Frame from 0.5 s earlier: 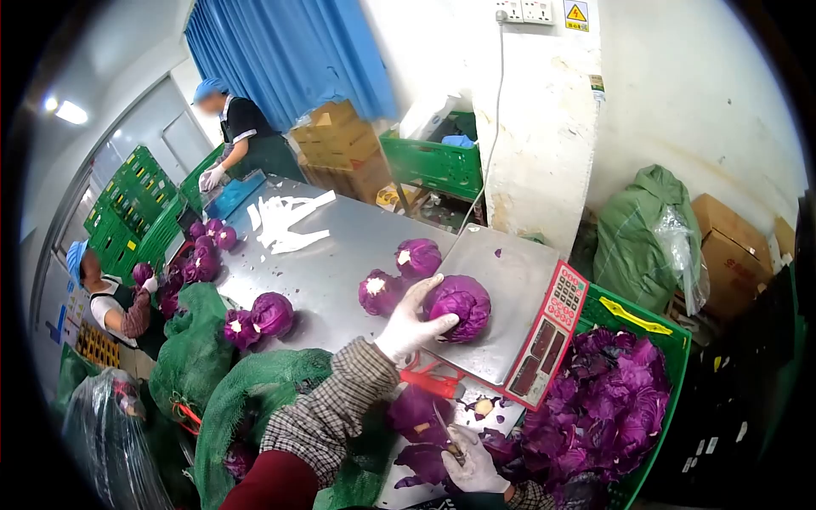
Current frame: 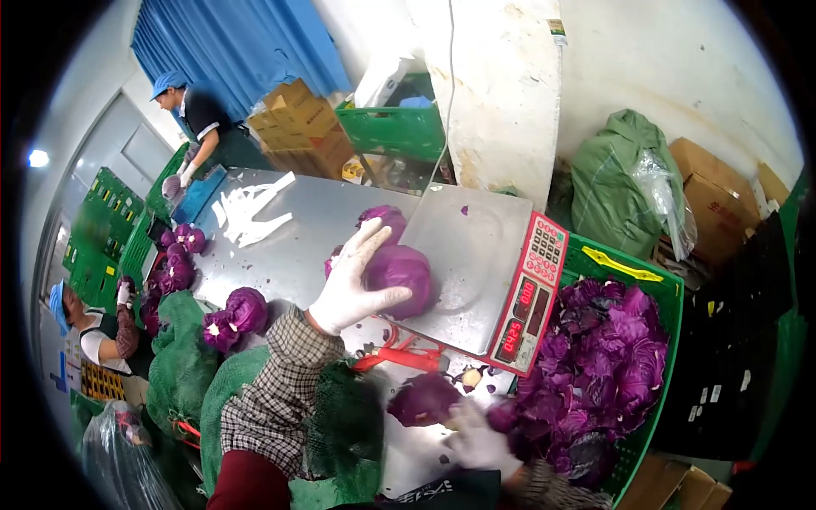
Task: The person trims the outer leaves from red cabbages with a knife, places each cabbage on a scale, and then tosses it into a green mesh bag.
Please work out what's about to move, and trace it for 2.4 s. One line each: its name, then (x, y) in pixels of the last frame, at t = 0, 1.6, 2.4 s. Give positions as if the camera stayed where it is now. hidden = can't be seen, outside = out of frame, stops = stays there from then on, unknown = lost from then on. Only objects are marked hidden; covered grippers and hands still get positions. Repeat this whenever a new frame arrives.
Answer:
trimmed red cabbage: (398, 280) (356, 270) (356, 270)

